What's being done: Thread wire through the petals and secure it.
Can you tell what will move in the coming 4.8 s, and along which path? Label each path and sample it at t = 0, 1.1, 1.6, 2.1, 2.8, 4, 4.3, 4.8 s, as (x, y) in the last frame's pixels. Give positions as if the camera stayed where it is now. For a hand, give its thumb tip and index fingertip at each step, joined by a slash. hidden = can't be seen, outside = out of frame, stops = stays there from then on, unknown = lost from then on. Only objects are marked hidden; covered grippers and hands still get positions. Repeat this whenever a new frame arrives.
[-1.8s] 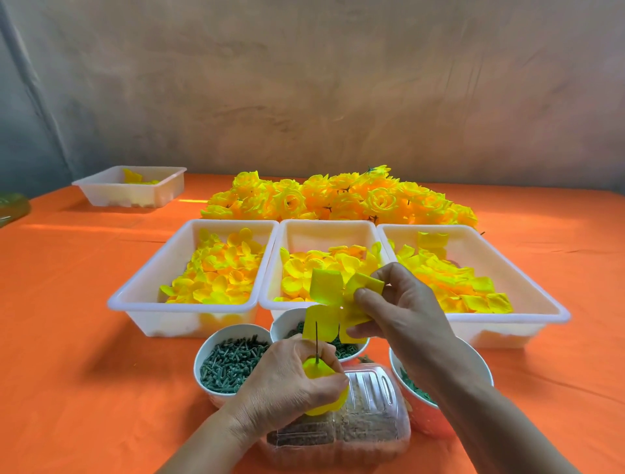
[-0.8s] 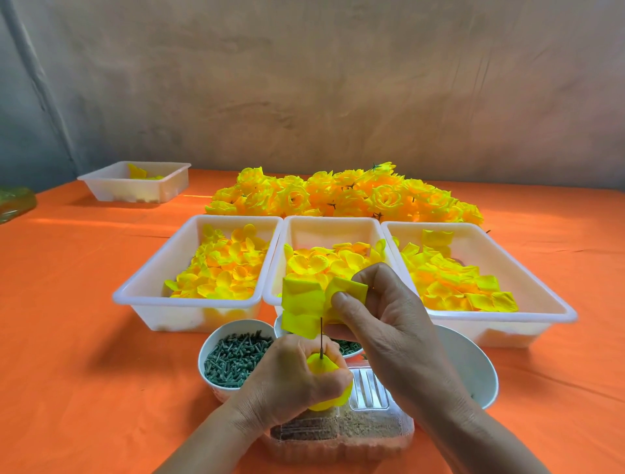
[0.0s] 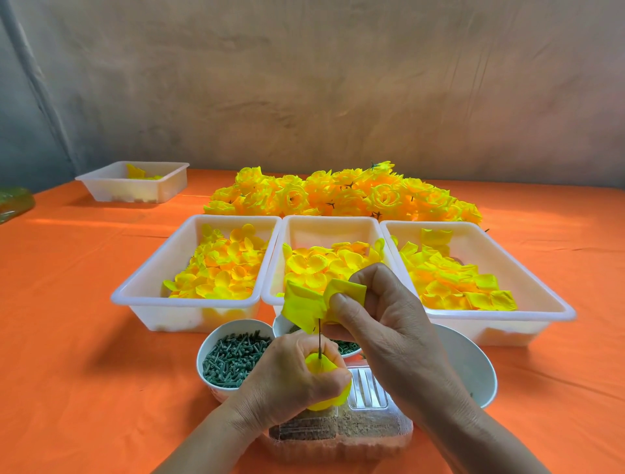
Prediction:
yellow flower bud on wire stem: (326, 381) hidden hidden hidden (321, 402) stops
yellow four-lobed fabric petal layer: (322, 306) hidden (311, 353) (316, 363) (322, 364) (322, 383) (322, 375) (320, 374)

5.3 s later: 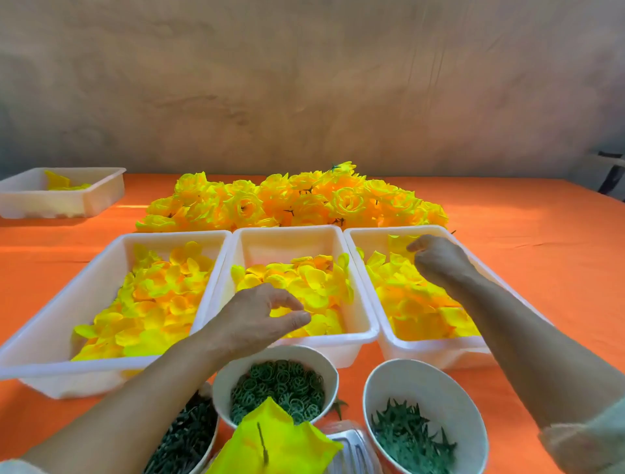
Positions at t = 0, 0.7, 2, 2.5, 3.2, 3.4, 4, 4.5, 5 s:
yellow four-lobed fabric petal layer: (401, 246) (397, 256) (364, 234) (280, 304) (269, 400) (269, 399) stops
left hand: (312, 316)/(305, 313) (309, 319)/(306, 323) (276, 242)/(282, 251) (280, 318)/(283, 272) (258, 425)/(260, 331) (256, 421)/(257, 334) (255, 426)/(262, 339) (255, 432)/(264, 345) (273, 454)/(270, 355)
right hand: (422, 261)/(405, 247) (387, 249)/(397, 251) (381, 231)/(390, 224) (300, 294)/(313, 281) (271, 382)/(275, 351) (271, 383)/(277, 352) (272, 396)/(277, 351) (274, 389)/(281, 359) (269, 396)/(282, 357)

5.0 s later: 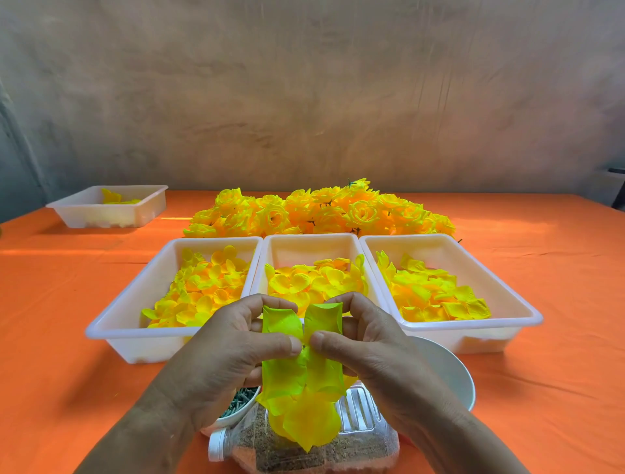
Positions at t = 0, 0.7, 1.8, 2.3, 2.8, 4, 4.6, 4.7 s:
yellow four-lobed fabric petal layer: (304, 348) (305, 375) (305, 399) stops
yellow four-lobed fabric petal layer: hidden hidden hidden hidden hidden (336, 271) (315, 277) (310, 283)
left hand: (311, 373)/(305, 316) (305, 380)/(307, 340) (289, 342)/(275, 323) (294, 297)/(296, 295) (295, 299)/(297, 301) (284, 237)/(291, 257) (315, 279)/(308, 247) (319, 302)/(307, 252)
right hand: (306, 339)/(314, 316) (306, 363)/(313, 336) (328, 339)/(340, 323) (404, 282)/(402, 285) (385, 263)/(398, 271) (346, 266)/(355, 260) (318, 264)/(332, 254) (312, 271)/(327, 258)

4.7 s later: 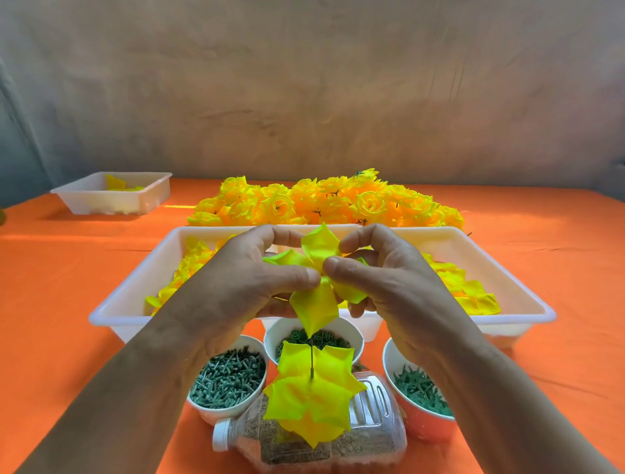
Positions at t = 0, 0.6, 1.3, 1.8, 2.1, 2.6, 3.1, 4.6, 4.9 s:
yellow four-lobed fabric petal layer: (318, 275) (308, 334) (310, 340) (309, 341) (309, 342) (308, 342) (308, 342) (312, 377) (312, 377)
left hand: (329, 295)/(315, 242) (306, 339)/(304, 300) (307, 349)/(308, 308) (305, 350)/(311, 311) (322, 360)/(310, 313) (323, 360)/(304, 307) (319, 363)/(307, 313) (303, 354)/(282, 332) (257, 330)/(253, 324)
right hand: (321, 263)/(337, 249) (305, 325)/(322, 306) (316, 335)/(325, 317) (315, 335)/(324, 318) (312, 338)/(324, 319) (312, 337)/(326, 319) (315, 335)/(323, 321) (329, 329)/(343, 351) (390, 313)/(392, 325)

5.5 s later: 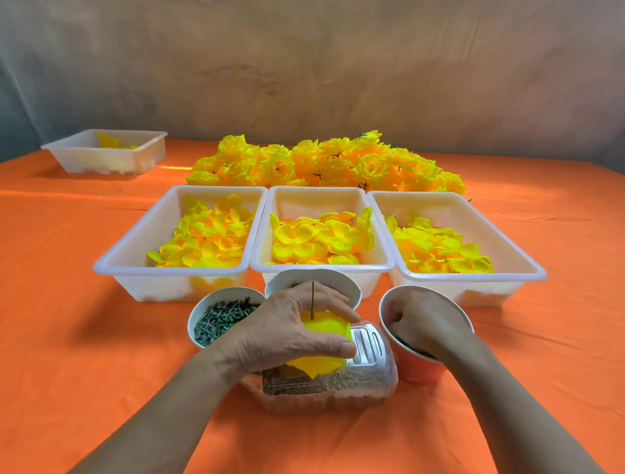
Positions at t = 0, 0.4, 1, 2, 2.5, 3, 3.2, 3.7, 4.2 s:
green plastic star-shaped calyx: hidden hidden hidden hidden hidden hidden (367, 262) (320, 268) (305, 284)
left hand: (357, 350)/(362, 317) (353, 355)/(356, 322) (352, 348)/(353, 322) (354, 348)/(354, 322) (354, 347)/(353, 319) (356, 347)/(354, 319) (354, 347)/(353, 319) (355, 346)/(352, 317) (353, 343)/(352, 301)
right hand: (399, 323)/(393, 330) (396, 311)/(388, 309) (373, 272)/(368, 276) (372, 313)/(360, 325) (362, 320)/(367, 318) (368, 297)/(364, 292) (366, 264)/(361, 260) (320, 278)/(318, 259) (305, 292)/(300, 271)

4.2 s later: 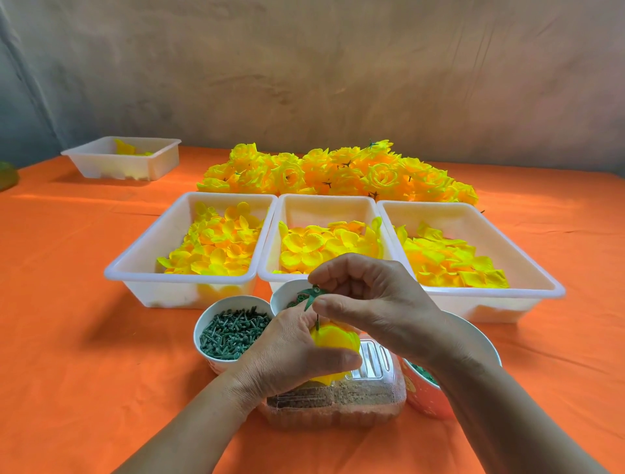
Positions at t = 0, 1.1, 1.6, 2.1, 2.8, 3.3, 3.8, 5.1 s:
yellow flower bud on wire stem: (331, 354) (319, 363) (317, 365) (317, 366) stops
yellow four-lobed fabric petal layer: (332, 339) (312, 344) (311, 353) (312, 354) (316, 353) (315, 355) (316, 355) (316, 360)
green plastic star-shaped calyx: (313, 295) (316, 328) (315, 330) (314, 332) (320, 330) (321, 334) (321, 335) (319, 343)
left hand: (362, 358)/(361, 314) (335, 373)/(343, 286) (312, 323)/(307, 315) (313, 326)/(313, 318) (315, 326)/(319, 315) (326, 331)/(320, 322) (322, 334)/(320, 326) (303, 333)/(297, 335)
right hand: (314, 303)/(309, 282) (316, 322)/(319, 329) (312, 323)/(330, 337) (310, 326)/(326, 334) (324, 319)/(320, 329) (326, 320)/(325, 328) (322, 326)/(329, 334) (310, 334)/(313, 331)

